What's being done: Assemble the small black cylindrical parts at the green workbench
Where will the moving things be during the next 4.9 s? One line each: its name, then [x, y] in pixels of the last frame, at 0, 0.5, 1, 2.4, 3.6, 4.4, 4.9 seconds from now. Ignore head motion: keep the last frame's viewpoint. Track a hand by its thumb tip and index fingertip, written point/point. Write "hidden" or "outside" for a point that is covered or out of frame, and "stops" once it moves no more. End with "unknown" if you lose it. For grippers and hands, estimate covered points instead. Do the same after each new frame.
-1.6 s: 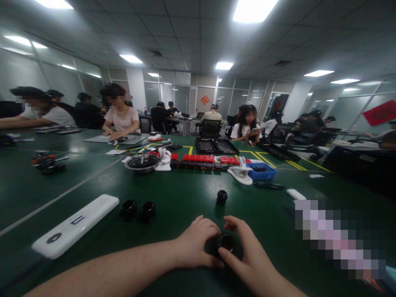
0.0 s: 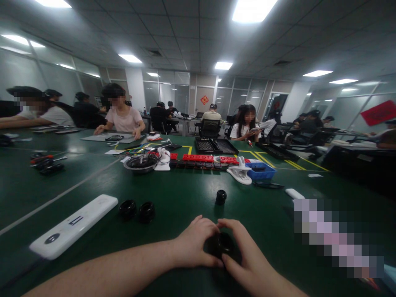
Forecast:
right hand: [231, 257]/[219, 225] [232, 260]/[218, 226] [230, 258]/[217, 228] [224, 249]/[221, 226] [231, 258]/[217, 227] [227, 253]/[220, 225] [224, 249]/[224, 218]

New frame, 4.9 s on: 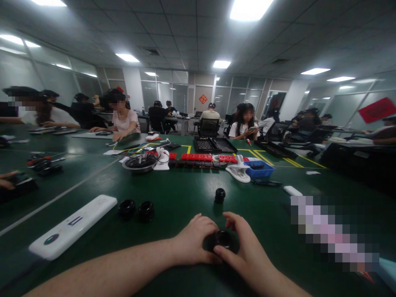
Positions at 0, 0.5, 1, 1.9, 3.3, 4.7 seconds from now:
right hand: [222, 245]/[222, 216] [228, 253]/[219, 216] [228, 255]/[219, 219] [231, 257]/[215, 225] [224, 246]/[218, 218] [227, 251]/[218, 220]

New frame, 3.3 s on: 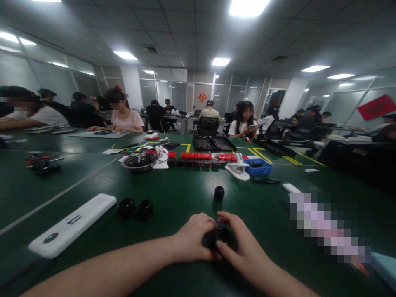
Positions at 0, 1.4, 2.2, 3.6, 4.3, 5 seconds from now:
right hand: [222, 243]/[217, 216] [226, 247]/[217, 217] [224, 243]/[220, 212] [229, 251]/[217, 217] [232, 257]/[215, 217] [226, 243]/[220, 213]

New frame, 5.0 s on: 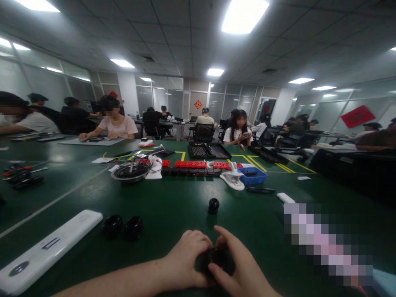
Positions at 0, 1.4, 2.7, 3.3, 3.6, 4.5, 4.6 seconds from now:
small black cylindrical insert: [217, 257] [219, 259] [215, 272] [216, 272] [216, 274] stops
black ring-shaped housing: [205, 262] [206, 261] [203, 275] stops
left hand: [212, 289]/[214, 256] [215, 284]/[214, 255] [209, 296]/[209, 275] [207, 293]/[209, 274] [209, 296]/[210, 272] outside/[211, 269] outside/[211, 269]
right hand: [220, 266]/[214, 230] [215, 267]/[210, 235] [213, 293]/[210, 242] [208, 296]/[207, 245] outside/[208, 245] [224, 296]/[208, 247] outside/[209, 246]

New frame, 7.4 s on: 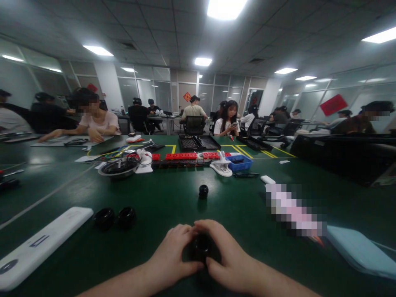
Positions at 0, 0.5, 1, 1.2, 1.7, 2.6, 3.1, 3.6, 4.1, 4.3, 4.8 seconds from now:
right hand: [212, 261]/[196, 225] [203, 249]/[205, 218] [206, 250]/[200, 217] [205, 249]/[201, 218] [202, 253]/[203, 217] [212, 255]/[199, 218] [204, 255]/[196, 221] [200, 260]/[198, 218] [205, 258]/[198, 219] [204, 258]/[199, 220] [200, 261]/[198, 219]

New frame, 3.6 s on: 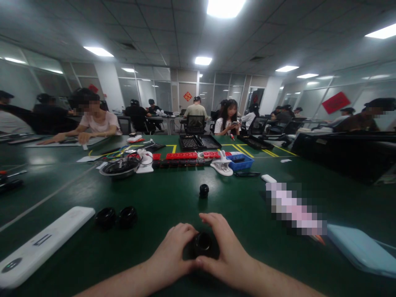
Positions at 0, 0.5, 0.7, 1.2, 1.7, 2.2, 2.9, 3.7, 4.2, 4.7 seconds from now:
small black cylindrical insert: [203, 243] [203, 242] [203, 242] [204, 242] [202, 243] [202, 243] [203, 243] [210, 228] [211, 217] [210, 223]
black ring-shaped housing: [193, 248] [194, 249] [193, 249] [195, 249] [193, 249] [193, 249] [194, 249] [197, 247] [140, 260] [82, 253]
left hand: [200, 262]/[199, 246] [199, 262]/[200, 244] [199, 262]/[200, 246] [201, 264]/[200, 245] [200, 263]/[200, 245] [200, 263]/[202, 241] [200, 262]/[201, 244] [201, 262]/[201, 241] [142, 271]/[141, 251] [86, 260]/[79, 239]
right hand: [200, 259]/[198, 217] [205, 257]/[199, 219] [204, 257]/[199, 219] [200, 261]/[198, 219] [208, 256]/[198, 220] [210, 257]/[197, 224] [210, 257]/[197, 221] [210, 234]/[207, 210] [212, 220]/[214, 199] [211, 225]/[212, 204]

